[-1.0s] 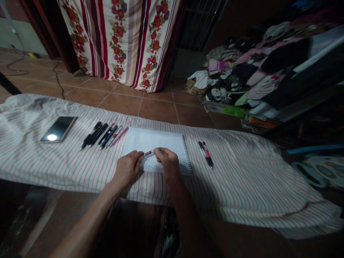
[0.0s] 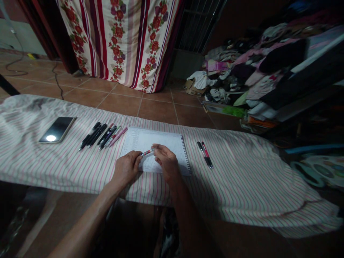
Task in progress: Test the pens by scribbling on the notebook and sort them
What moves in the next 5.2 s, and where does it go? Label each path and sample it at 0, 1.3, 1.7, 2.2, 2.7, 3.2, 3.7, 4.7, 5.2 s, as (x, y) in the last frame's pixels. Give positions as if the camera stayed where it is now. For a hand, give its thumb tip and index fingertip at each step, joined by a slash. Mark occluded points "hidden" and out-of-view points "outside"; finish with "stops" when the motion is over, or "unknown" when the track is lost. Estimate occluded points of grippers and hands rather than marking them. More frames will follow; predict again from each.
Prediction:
right hand: (154, 149)/(153, 147) (154, 149)/(153, 149) (154, 150)/(154, 152) (155, 148)/(155, 154) (155, 147)/(155, 152) (155, 149)/(154, 148) (155, 150)/(154, 147) (157, 149)/(156, 146) (159, 147)/(158, 145)

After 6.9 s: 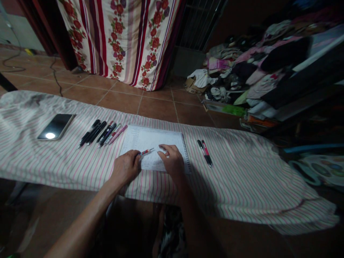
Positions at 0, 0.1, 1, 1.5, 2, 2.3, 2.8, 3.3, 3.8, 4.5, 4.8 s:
blue pen with red grip: (142, 153) (142, 154) (136, 155) (133, 153) (133, 154) (134, 155) (133, 154) (134, 153) (136, 153) stops
left hand: (139, 156)/(140, 155) (140, 157)/(140, 156) (134, 157)/(133, 157) (132, 156)/(132, 156) (131, 156)/(131, 157) (132, 157)/(132, 156) (130, 157)/(131, 156) (131, 156)/(131, 156) (133, 155)/(134, 155) (136, 156)/(136, 156) (136, 157)/(136, 157)
right hand: (160, 152)/(159, 147) (158, 151)/(155, 145) (159, 149)/(156, 148) (154, 150)/(151, 148) (156, 150)/(153, 147) (156, 151)/(153, 148) (150, 158)/(150, 157) (159, 149)/(158, 150) (162, 149)/(161, 150) (152, 151)/(149, 148) (153, 151)/(150, 151)

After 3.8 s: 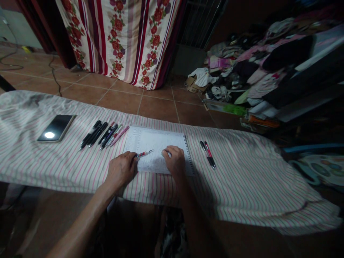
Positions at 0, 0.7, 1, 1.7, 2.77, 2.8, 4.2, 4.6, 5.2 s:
thin pen ink refill: hidden (152, 154) (151, 154) (163, 148) (165, 144) (165, 144) hidden hidden hidden
left hand: (136, 158)/(136, 158) (139, 159)/(139, 158) (139, 160)/(139, 160) (132, 158)/(132, 157) (136, 156)/(138, 153) (136, 156)/(138, 153) (136, 152)/(135, 153) stops
right hand: (164, 151)/(163, 152) (155, 154)/(152, 150) (156, 153)/(153, 153) (174, 148)/(172, 148) (164, 148)/(163, 143) (162, 148)/(161, 144) (151, 154)/(152, 153) (136, 161)/(133, 158) (137, 162)/(134, 159)

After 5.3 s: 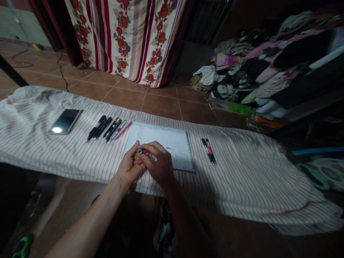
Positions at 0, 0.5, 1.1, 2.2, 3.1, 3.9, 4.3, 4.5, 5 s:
blue pen with red grip: (141, 151) (155, 144) (141, 138) (141, 142) (140, 144) (142, 146) (146, 147) stops
thin pen ink refill: hidden hidden (175, 143) (171, 138) (165, 142) (163, 143) (160, 144) (160, 144) (161, 140)
left hand: (139, 144)/(140, 146) (140, 140)/(144, 139) (142, 146)/(141, 141) (136, 148)/(140, 143) (134, 149)/(138, 144) (131, 151)/(138, 145) (137, 152)/(143, 146) (141, 151)/(145, 146) (142, 151)/(145, 147)
right hand: (140, 152)/(137, 149) (166, 139)/(166, 137) (173, 145)/(171, 141) (180, 141)/(179, 140) (180, 141)/(175, 142) (175, 141)/(170, 143) (166, 143)/(162, 143) (164, 143)/(160, 143) (166, 141)/(163, 138)

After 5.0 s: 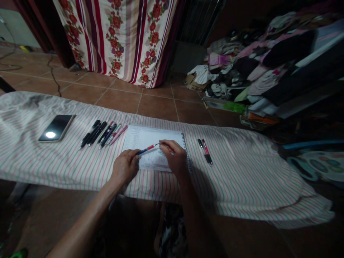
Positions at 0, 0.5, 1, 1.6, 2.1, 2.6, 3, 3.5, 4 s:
blue pen with red grip: (143, 151) (143, 151) (140, 147) (139, 147) (140, 148) (145, 151) (144, 150) (147, 152) (150, 155)
thin pen ink refill: (157, 144) (155, 143) (149, 136) (148, 136) (150, 137) (154, 139) (152, 138) (155, 140) (161, 145)
small silver pen tip cone: (161, 153) (161, 153) (162, 153) (161, 152) (161, 152) (161, 151) (162, 148) (165, 143) (164, 143)
left hand: (138, 156)/(141, 152) (138, 156)/(141, 151) (137, 154)/(139, 151) (136, 154)/(138, 151) (137, 155)/(139, 152) (143, 159)/(145, 156) (143, 158)/(144, 156) (144, 159)/(145, 157) (145, 161)/(147, 157)
right hand: (162, 145)/(159, 143) (168, 145)/(166, 140) (162, 155)/(162, 152) (164, 153)/(163, 153) (163, 153)/(161, 152) (163, 154)/(160, 153) (163, 150)/(162, 149) (167, 142)/(167, 141) (169, 141)/(168, 141)

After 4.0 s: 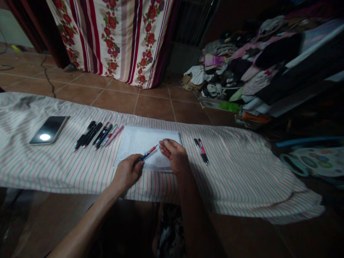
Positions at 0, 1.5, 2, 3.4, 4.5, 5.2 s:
right hand: (165, 141)/(164, 141) (163, 141)/(162, 142) (161, 143)/(160, 143) (157, 144)/(157, 144) (156, 144)/(155, 144) (157, 142)/(157, 142)

